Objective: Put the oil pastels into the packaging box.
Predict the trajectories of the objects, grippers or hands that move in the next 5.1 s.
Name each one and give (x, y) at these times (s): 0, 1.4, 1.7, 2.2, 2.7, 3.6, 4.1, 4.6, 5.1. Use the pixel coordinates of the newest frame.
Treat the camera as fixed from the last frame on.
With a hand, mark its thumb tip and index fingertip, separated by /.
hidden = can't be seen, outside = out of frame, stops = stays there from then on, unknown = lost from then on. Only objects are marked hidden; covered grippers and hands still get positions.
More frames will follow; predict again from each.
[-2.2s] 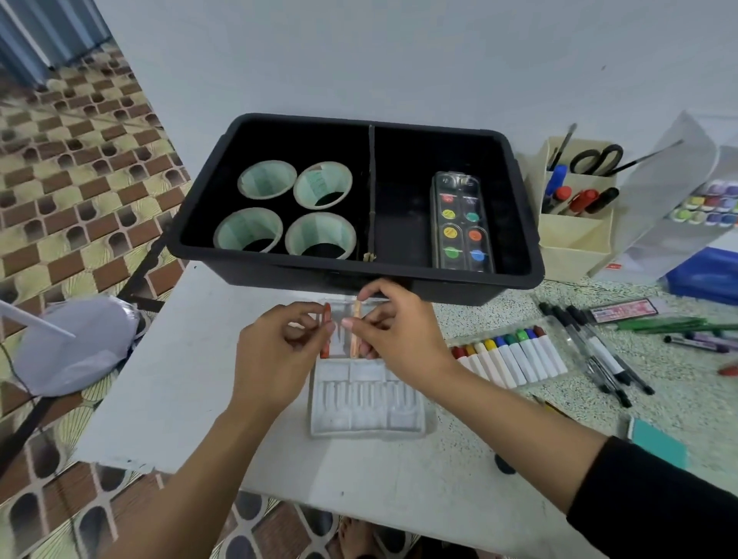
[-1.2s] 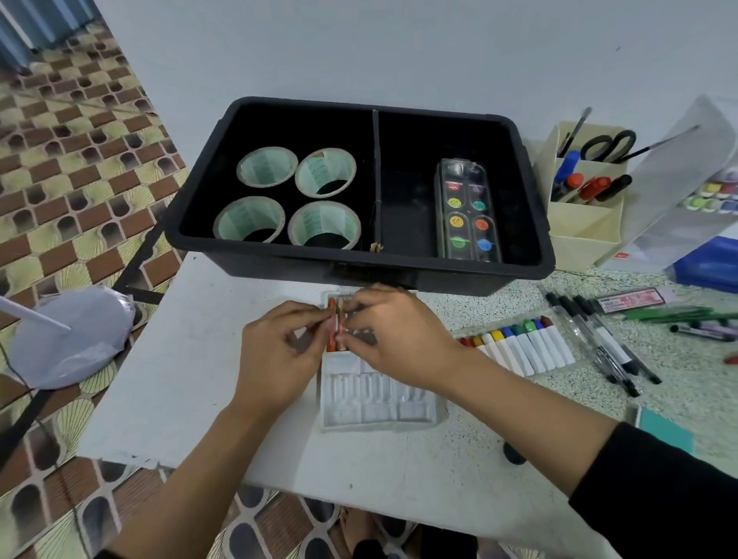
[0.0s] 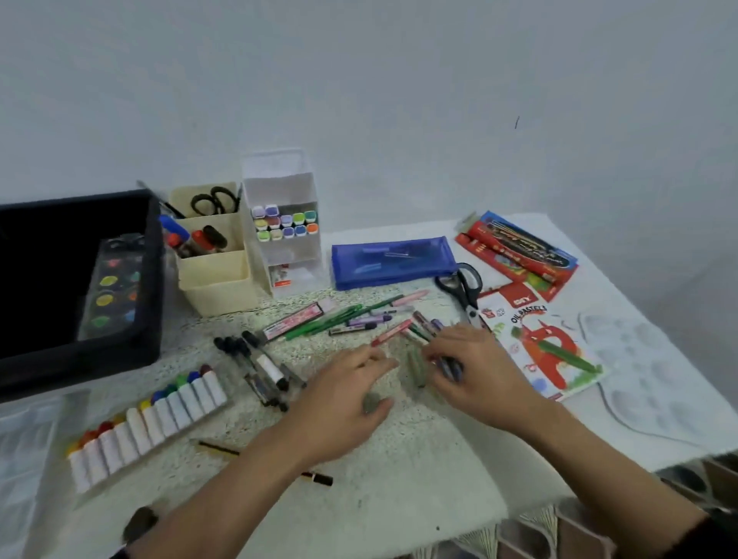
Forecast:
light green oil pastel: hidden (69, 434) outside outside outside hidden hidden outside outside
yellow oil pastel: hidden (231, 397) (44, 456) outside outside outside outside stops
left hand: (399, 392)/(403, 352) (80, 427)/(73, 397) outside outside outside outside (14, 443)/(21, 430) (323, 373)/(326, 370) (427, 348)/(438, 330)
right hand: (429, 367)/(421, 363) (221, 390)/(223, 370) (16, 446)/(20, 427) outside outside outside (13, 435)/(30, 443) (383, 350)/(385, 353) (455, 353)/(449, 351)

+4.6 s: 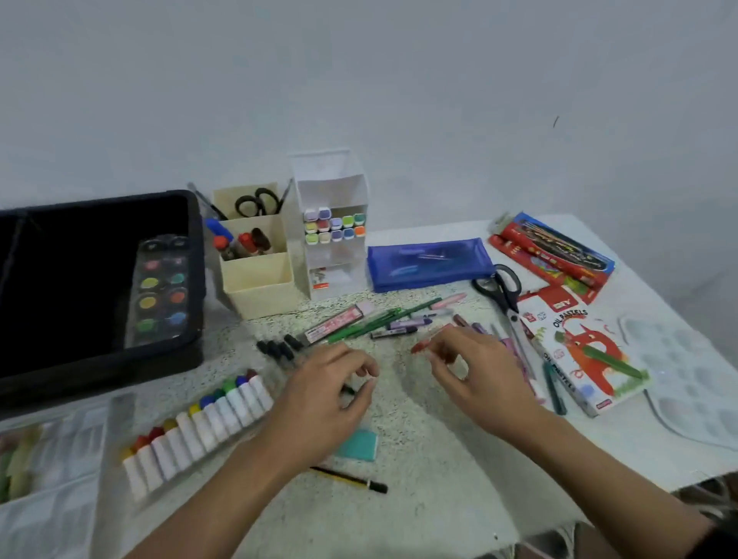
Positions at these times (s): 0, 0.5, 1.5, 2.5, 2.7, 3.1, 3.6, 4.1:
white plastic pastel tray: (48, 490) (48, 490) (48, 490) (48, 490) (48, 490) (48, 490) (48, 490) (9, 510)
dark green oil pastel: hidden hidden (450, 352) (47, 442) outside (73, 427) (95, 437) (414, 400)
ochre oil pastel: (483, 355) (476, 354) (482, 340) (210, 439) (114, 460) (90, 435) (105, 437) (426, 398)
left hand: (375, 380)/(378, 377) (471, 353)/(481, 335) (479, 354)/(475, 344) (59, 460)/(41, 438) outside (13, 443)/(13, 447) (30, 450)/(15, 430) outside
right hand: (433, 356)/(436, 359) (501, 359)/(493, 356) (510, 341)/(504, 335) (196, 437)/(180, 432) (87, 463)/(72, 458) (33, 454)/(25, 430) (35, 454)/(54, 424) (63, 433)/(86, 420)

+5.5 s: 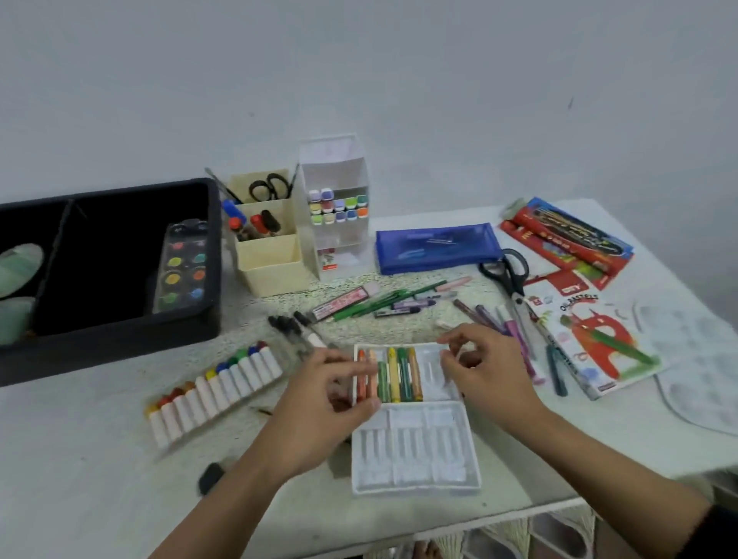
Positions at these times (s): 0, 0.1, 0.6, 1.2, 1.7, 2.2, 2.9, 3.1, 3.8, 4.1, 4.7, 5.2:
white plastic pastel tray: (411, 413) (432, 416) (440, 402) stops
red oil pastel: (427, 349) (427, 349) (427, 349) (436, 334) (445, 318) (453, 358) (455, 363) (456, 363) (464, 363) stops
dark blue oil pastel: (495, 372) (495, 372) (495, 372) (495, 372) (487, 348) (459, 351) (458, 364) (459, 364) (469, 361) stops
light blue oil pastel: (506, 354) (506, 354) (506, 354) (506, 354) (506, 354) (506, 354) (506, 354) (506, 354) (499, 346) (490, 344) (449, 357) (450, 358)
white oil pastel: (453, 328) (453, 328) (453, 328) (453, 328) (453, 328) (453, 328) (453, 328) (453, 328) (468, 333) (454, 305) (395, 403) (395, 430)
left hand: (379, 398)/(382, 364) (405, 398)/(409, 367) (386, 392)/(384, 367) (442, 334)/(436, 324) (451, 329)/(448, 316) (439, 381)/(450, 373) (445, 388)/(437, 368) (437, 383)/(440, 366) (476, 327)/(472, 313) (465, 307)/(465, 304) (405, 399)/(396, 379) (405, 427)/(390, 406)
right hand: (444, 355)/(440, 349) (464, 363)/(462, 358) (454, 341)/(453, 343) (480, 357)/(475, 341) (479, 336)/(474, 333) (468, 369)/(448, 364) (458, 379)/(443, 370) (465, 379)/(441, 377) (500, 361)/(510, 356) (491, 350)/(487, 338) (468, 370)/(443, 365) (457, 379)/(458, 377)

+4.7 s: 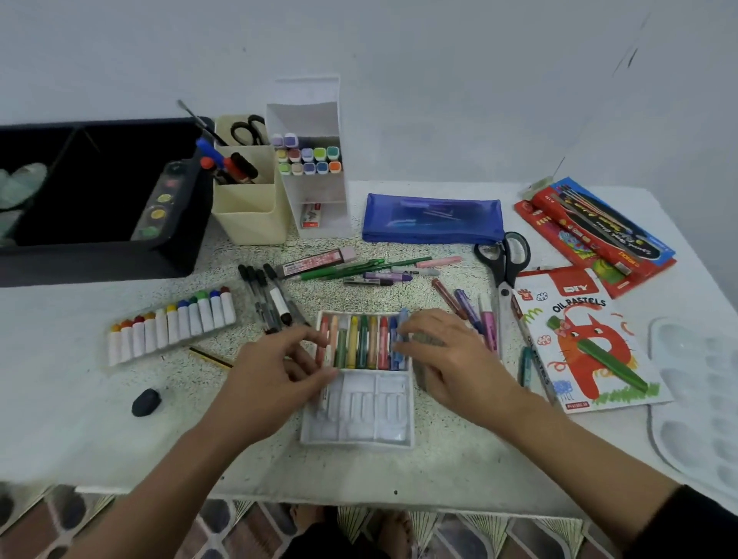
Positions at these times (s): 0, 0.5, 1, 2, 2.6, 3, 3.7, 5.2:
white oil pastel: (327, 371) (320, 398) stops
black oil pastel: (369, 281) (369, 281) (369, 281) hidden (373, 286) (361, 280) (323, 383) (329, 395)
brown oil pastel: (449, 299) (449, 299) (449, 299) (439, 289) (434, 281) (386, 297) (345, 405) (342, 394)
left hand: (337, 370)/(331, 348) (330, 397)/(320, 373) (325, 404)/(329, 369) (376, 310)/(387, 298) (372, 291)/(377, 280) (354, 292)/(368, 269) (328, 395)/(331, 370) (376, 287)/(382, 278)
right hand: (423, 355)/(395, 345) (404, 362)/(409, 360) (405, 352)/(401, 335) (446, 290)/(447, 290) (432, 279)/(441, 287) (391, 306)/(389, 300) (357, 401)/(346, 384) (401, 300)/(391, 291)

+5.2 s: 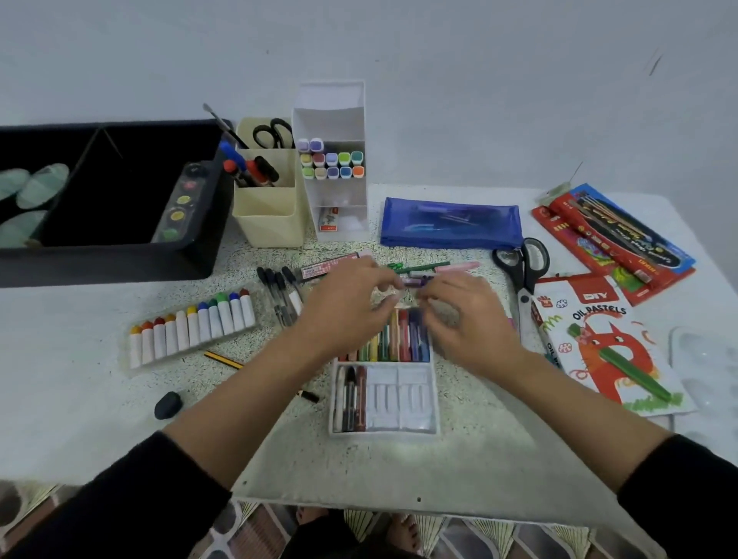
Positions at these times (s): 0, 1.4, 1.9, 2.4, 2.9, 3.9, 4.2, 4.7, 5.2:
purple oil pastel: (413, 280) (372, 394) (376, 394) (377, 394) (377, 394) hidden hidden hidden hidden
pink oil pastel: (457, 267) (457, 267) (457, 267) (457, 267) (476, 266) (388, 384) (394, 383) stops
violet oil pastel: (495, 316) (495, 316) (495, 316) (495, 316) (496, 312) (405, 370) (411, 372) (411, 377) (410, 385)
left hand: (399, 292)/(403, 283) (383, 395)/(388, 367) (391, 417)/(383, 381) (397, 361)/(395, 358) (467, 270)/(461, 267) (396, 377)/(400, 348) (407, 380)/(408, 355) (412, 405)/(410, 349) (409, 399)/(407, 366)
right hand: (423, 305)/(413, 296) (407, 398)/(385, 390) (393, 410)/(389, 408) (437, 348)/(426, 341) (478, 320)/(495, 324) (438, 385)/(399, 366) (434, 388)/(409, 379) (427, 390)/(406, 363) (418, 400)/(410, 389)

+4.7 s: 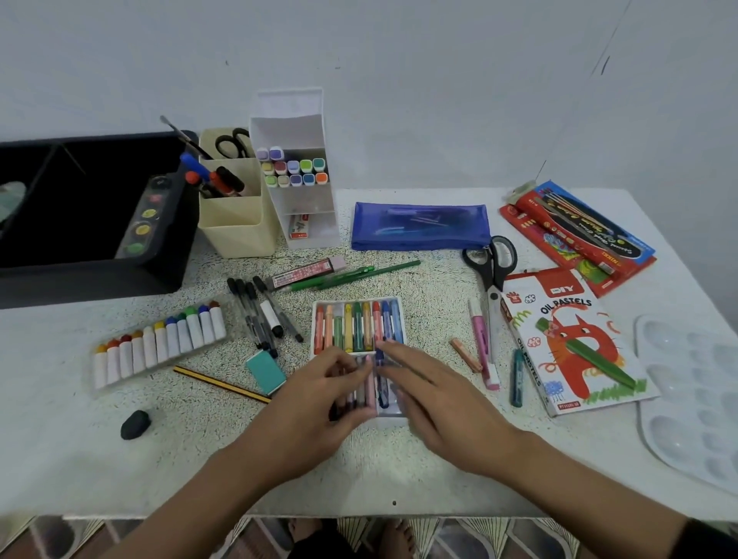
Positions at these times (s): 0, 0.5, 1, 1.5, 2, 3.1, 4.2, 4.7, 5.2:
pink oil pastel: (370, 386) (371, 388) (371, 397) (372, 405) (372, 405) hidden hidden hidden hidden
violet oil pastel: (382, 380) (381, 388) (386, 405) (386, 405) (386, 405) hidden hidden hidden hidden
light orange oil pastel: (465, 354) (465, 354) (468, 360) (470, 365) (415, 346) (388, 382) (393, 389) stops
teal oil pastel: (517, 378) (517, 378) (531, 379) (545, 380) (552, 408) (489, 377) (407, 389) (410, 393) (411, 394)
left hand: (383, 409)/(381, 352) (382, 403)/(380, 370) (437, 348)/(446, 332) (467, 360)/(468, 356) (410, 351)/(424, 340) (396, 388)/(396, 367) (405, 408)/(394, 370) (401, 408)/(399, 377) (396, 404)/(397, 380)
right hand: (400, 392)/(378, 367) (390, 403)/(384, 393) (470, 341)/(476, 345) (523, 383)/(496, 350) (508, 372)/(501, 371) (459, 336)/(469, 350) (400, 387)/(395, 357) (399, 386)/(395, 357) (398, 382)/(404, 372)

